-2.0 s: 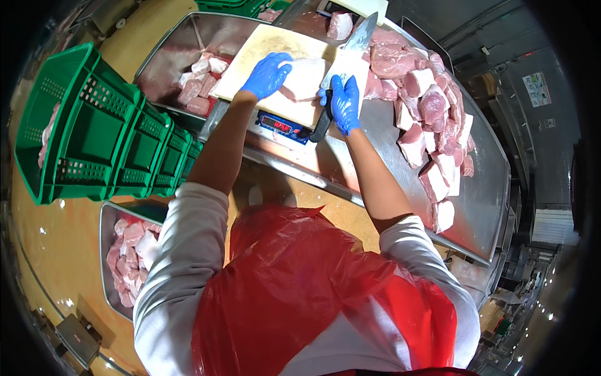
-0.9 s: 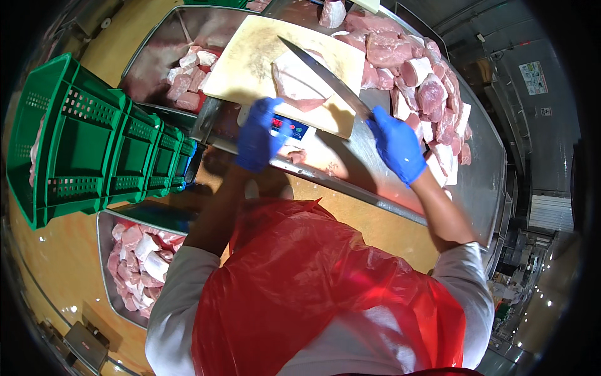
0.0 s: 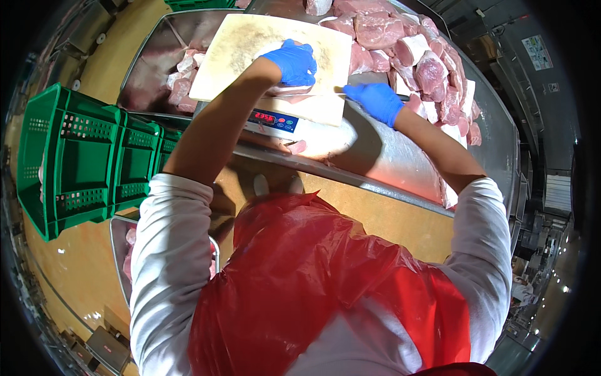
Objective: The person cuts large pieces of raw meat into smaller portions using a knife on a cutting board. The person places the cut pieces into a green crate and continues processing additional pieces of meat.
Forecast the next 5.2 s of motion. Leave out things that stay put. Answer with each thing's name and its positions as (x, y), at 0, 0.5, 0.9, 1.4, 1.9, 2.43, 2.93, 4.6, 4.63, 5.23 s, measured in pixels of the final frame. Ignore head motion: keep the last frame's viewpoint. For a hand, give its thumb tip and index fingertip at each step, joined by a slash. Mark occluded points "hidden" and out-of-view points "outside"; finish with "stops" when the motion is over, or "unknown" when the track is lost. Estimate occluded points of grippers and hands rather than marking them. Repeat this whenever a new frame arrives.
large black-handled knife: (317, 94) (339, 98) (274, 116) (296, 122) (402, 131) (367, 119) (271, 70) (275, 97) (273, 92) (326, 111)
thin pink meat slice: hidden (319, 76) (227, 95) (224, 78) (135, 96) (65, 127) hidden hidden hidden hidden
small pink meat scrap: (297, 147) (297, 147) (297, 147) (297, 147) (299, 146) (68, 135) hidden hidden hidden hidden
pale meat trimming: hidden hidden hidden hidden hidden hidden hidden (251, 95) (254, 93) (34, 177)
left hand: (309, 85)/(310, 76) (287, 88)/(261, 54) (201, 83)/(164, 80) (235, 88)/(225, 77) (298, 149)/(288, 151) (74, 139)/(77, 146) (218, 94)/(215, 76) (253, 97)/(242, 92) (257, 97)/(246, 91) (37, 171)/(31, 172)
right hand: (355, 98)/(344, 91) (362, 129)/(362, 126) (314, 147)/(323, 132) (338, 157)/(345, 149) (398, 158)/(396, 158) (369, 149)/(371, 146) (285, 102)/(292, 97) (310, 142)/(312, 132) (302, 132)/(304, 122) (353, 141)/(357, 139)

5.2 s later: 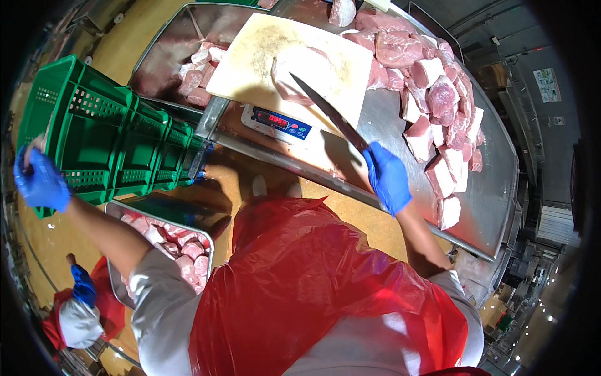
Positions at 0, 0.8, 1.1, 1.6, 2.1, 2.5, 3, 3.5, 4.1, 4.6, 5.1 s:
large black-handled knife: (341, 122) (379, 110) (306, 80) (365, 111) (386, 111) (377, 80) (307, 78) (339, 112) (302, 69) (364, 103) (394, 111)
small meat trimming: hidden hidden (291, 108) (269, 116) (40, 139) hidden hidden hidden hidden hidden hidden
small meat trimming: hidden hidden hidden hidden hidden hidden hidden hidden (289, 96) (262, 108) hidden
left hand: (39, 142)/(32, 143) (276, 117)/(279, 102) (291, 117)/(292, 105) (269, 121)/(264, 111) (30, 121)/(26, 120) (322, 90)/(317, 57) (274, 131)/(283, 115) (221, 128)/(226, 118) (290, 100)/(289, 94) (259, 112)/(254, 105) (31, 112)/(28, 100)
right hand: (363, 155)/(368, 153) (403, 135)/(408, 134) (332, 105)/(339, 103) (390, 123)/(389, 118) (384, 142)/(383, 141) (374, 115)/(375, 112) (328, 103)/(334, 100) (368, 130)/(369, 124) (321, 93)/(328, 90) (395, 115)/(395, 111) (391, 141)/(392, 140)

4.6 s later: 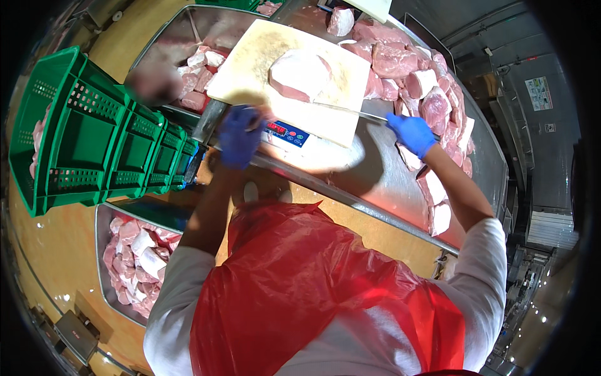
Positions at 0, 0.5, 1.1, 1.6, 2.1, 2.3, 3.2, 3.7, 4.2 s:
large black-handled knife: (361, 114) (390, 122) (382, 101) (411, 196) (393, 271) (388, 275) (406, 177) (293, 77) (326, 157)
long fat-capped pork chunk: (394, 59) (394, 59) (394, 59) (394, 59) (384, 54) (382, 58) (327, 80) (307, 88) (307, 88)
left hand: (259, 119)/(255, 112) (30, 102)/(28, 89) (313, 92)/(313, 57) (289, 20)/(296, 3) (373, 59)/(374, 36) (369, 65)/(371, 46) (289, 105)/(302, 97) (275, 105)/(268, 86) (256, 95)/(250, 80)
right hand: (390, 126)/(390, 122) (386, 151)/(386, 150) (373, 135)/(372, 135) (400, 208)/(396, 207) (379, 280)/(376, 280) (377, 281)/(374, 281) (397, 197)/(394, 199) (304, 119)/(307, 109) (349, 188)/(350, 174)

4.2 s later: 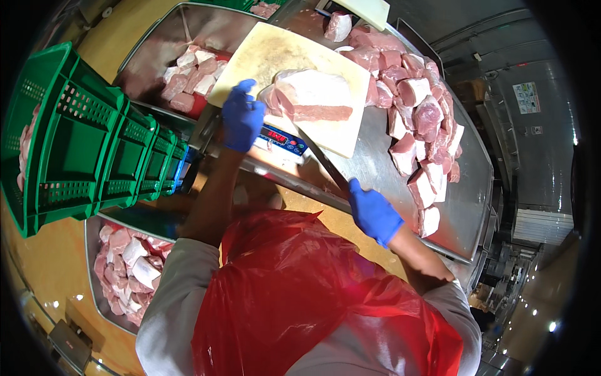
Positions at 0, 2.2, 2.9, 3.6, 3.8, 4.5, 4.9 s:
large black-handled knife: (330, 167) (380, 145) (381, 164) (322, 121) (367, 138) (338, 122) (400, 141)
right hand: (352, 198)/(352, 184) (368, 171)/(372, 172) (374, 192)/(376, 190) (347, 145)/(345, 138) (398, 156)/(397, 150) (366, 134)/(364, 129) (397, 164)/(397, 164)

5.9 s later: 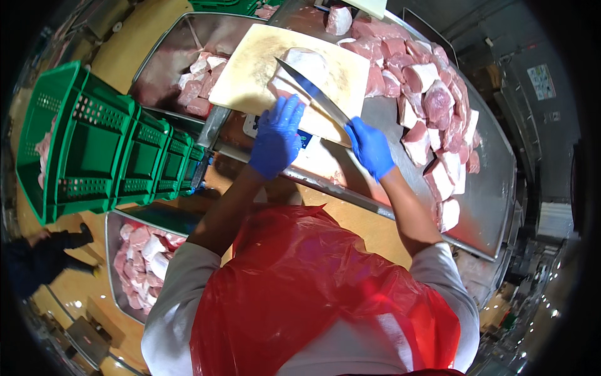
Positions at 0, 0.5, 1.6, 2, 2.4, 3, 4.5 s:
large black-handled knife: (324, 101) (352, 111) (280, 97) (333, 135) (386, 130) (386, 129) (365, 98)
pink meat strip: hidden hidden (276, 103) (194, 106) hidden hidden hidden
left hand: (298, 130)/(301, 109) (258, 156)/(258, 143) (281, 119)/(278, 114) (188, 111)/(181, 112) unknown
right hand: (347, 129)/(352, 127) (379, 124)/(384, 119) (306, 113)/(306, 107) (369, 159)/(369, 152) (379, 157)/(378, 156) (379, 159)/(378, 159) (366, 129)/(366, 128)

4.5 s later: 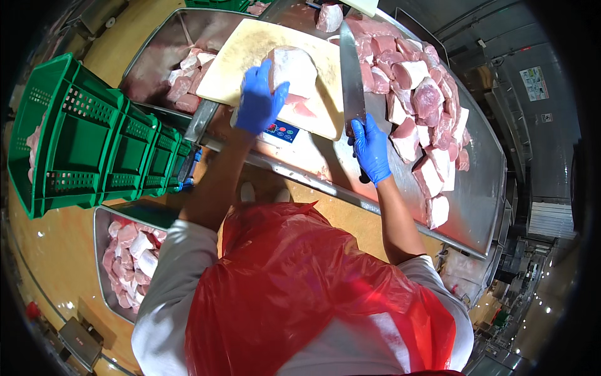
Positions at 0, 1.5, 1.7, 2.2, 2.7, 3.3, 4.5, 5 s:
large black-handled knife: (353, 92) (331, 102) (327, 86) (363, 93) (314, 89) (364, 133) (429, 171) (389, 92)
long fat-capped pork chunk: (292, 73) (289, 79) (286, 83) (278, 87) (281, 100) hidden hidden hidden
lean pink pork chunk: hidden hidden hidden hidden hidden hidden (365, 69) (298, 75)
left hand: (282, 80)/(278, 64) (299, 53)/(295, 42) (283, 64)/(275, 59) (185, 117)/(186, 113) (280, 109)/(266, 81) (279, 35)/(281, 23) (376, 67)/(374, 38) (313, 110)/(314, 85)
right hand: (354, 122)/(354, 121) (327, 109)/(321, 105) (323, 90)/(317, 88) (358, 102)/(348, 97) (314, 96)/(307, 98) (359, 154)/(351, 154) (422, 182)/(415, 185) (381, 112)/(379, 107)

